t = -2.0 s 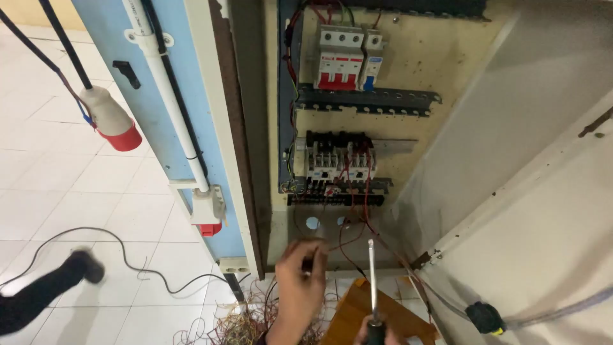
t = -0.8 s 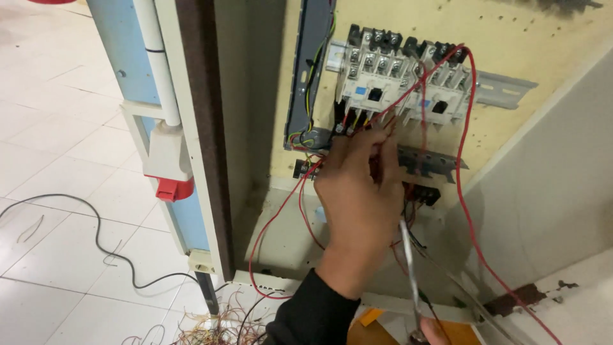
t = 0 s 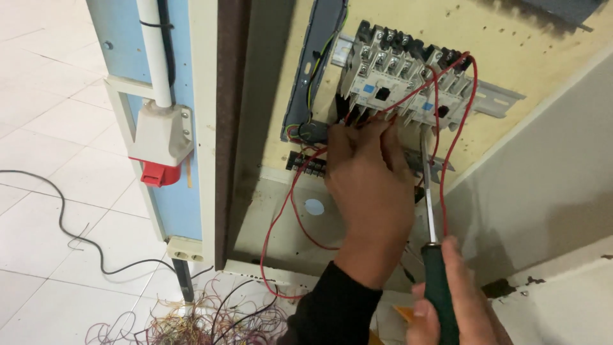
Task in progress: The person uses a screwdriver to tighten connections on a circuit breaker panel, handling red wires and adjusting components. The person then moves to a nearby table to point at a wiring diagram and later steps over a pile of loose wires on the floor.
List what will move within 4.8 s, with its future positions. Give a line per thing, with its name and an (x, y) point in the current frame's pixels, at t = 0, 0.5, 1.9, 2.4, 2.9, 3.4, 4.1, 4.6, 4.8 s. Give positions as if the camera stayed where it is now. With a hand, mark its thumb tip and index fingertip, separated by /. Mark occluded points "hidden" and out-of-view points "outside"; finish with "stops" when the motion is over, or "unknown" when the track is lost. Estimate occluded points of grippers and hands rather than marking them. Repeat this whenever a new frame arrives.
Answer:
screwdriver with dark green handle: (432, 244) (443, 234) (413, 213) (408, 214) (408, 215) (405, 214) (400, 214) (394, 208) (398, 204)
thin red wire: (305, 230) (308, 245) (305, 234) (305, 236) (302, 224) stops
left hand: (391, 128)/(387, 121) (397, 175)/(399, 174) (386, 134)/(363, 151) (371, 156)/(357, 150) (367, 159)/(371, 164) (371, 161)/(373, 157) stops
right hand: (426, 302)/(451, 236) (437, 299)/(464, 222) (411, 271)/(429, 211) (409, 266)/(425, 210) (407, 266)/(425, 212) (406, 267)/(421, 210) (403, 265)/(418, 212) (392, 261)/(409, 209) (394, 257)/(412, 208)

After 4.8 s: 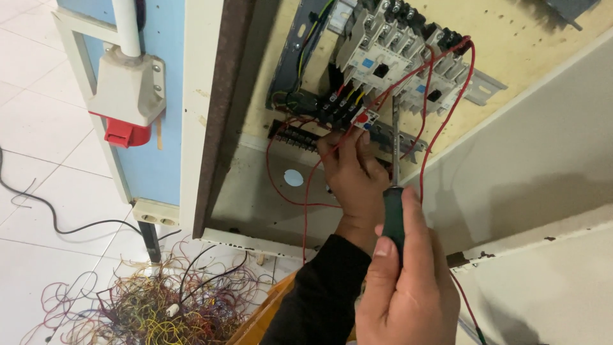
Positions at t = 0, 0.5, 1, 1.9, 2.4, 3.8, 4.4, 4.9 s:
screwdriver with dark green handle: (395, 188) (397, 187) (415, 184) (541, 188) (595, 199) (438, 210) (408, 188) (407, 183)
thin red wire: (285, 198) (284, 197) (282, 195) (303, 226) (356, 226) (333, 213) (327, 199) (328, 194)
left hand: (364, 142)/(364, 131) (362, 145)/(363, 132) (362, 141)/(365, 130) (384, 162)/(382, 152) (426, 195)/(416, 205) (380, 163)/(386, 151) (377, 136)/(387, 133) (378, 134)/(389, 137)
right hand: (388, 239)/(407, 192) (398, 238)/(414, 186) (439, 228)/(428, 187) (564, 255)/(513, 182) outside/(549, 201) (429, 252)/(456, 209) (397, 223)/(426, 185) (415, 218)/(427, 181)

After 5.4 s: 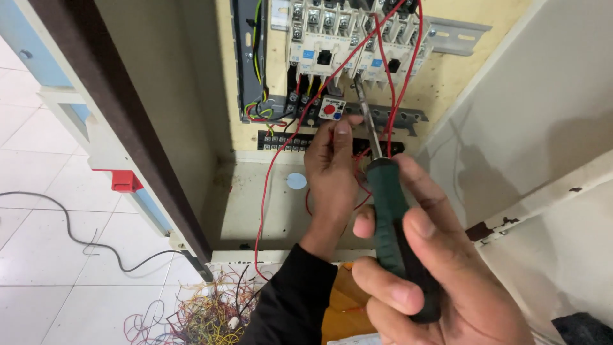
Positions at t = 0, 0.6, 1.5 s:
screwdriver with dark green handle: (382, 171) (375, 177) (361, 182)
right hand: (412, 224)/(393, 163) (407, 243)/(371, 185) (390, 254)/(356, 194)

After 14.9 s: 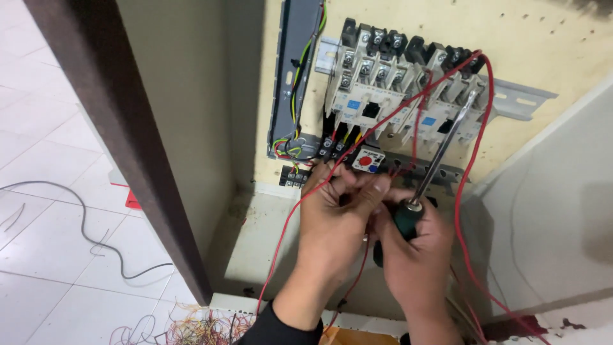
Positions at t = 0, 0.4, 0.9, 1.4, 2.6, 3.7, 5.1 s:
screwdriver with dark green handle: (413, 205) (433, 193) (430, 187) (431, 185) (427, 175) (431, 167) (448, 159)
thin red wire: (363, 261) (377, 257) (355, 285) (356, 273) (349, 276) (359, 249) (389, 184)
left hand: (386, 182)/(352, 188) (373, 170)/(351, 186) (365, 173)/(346, 188) (357, 174)/(338, 189) (352, 172)/(334, 190) (355, 177)/(336, 193) (387, 147)/(370, 157)
right hand: (382, 203)/(376, 204) (398, 182)/(392, 183) (384, 177)/(387, 172) (383, 172)/(386, 160) (379, 167)/(385, 159) (385, 161)/(395, 152) (394, 154)/(400, 149)

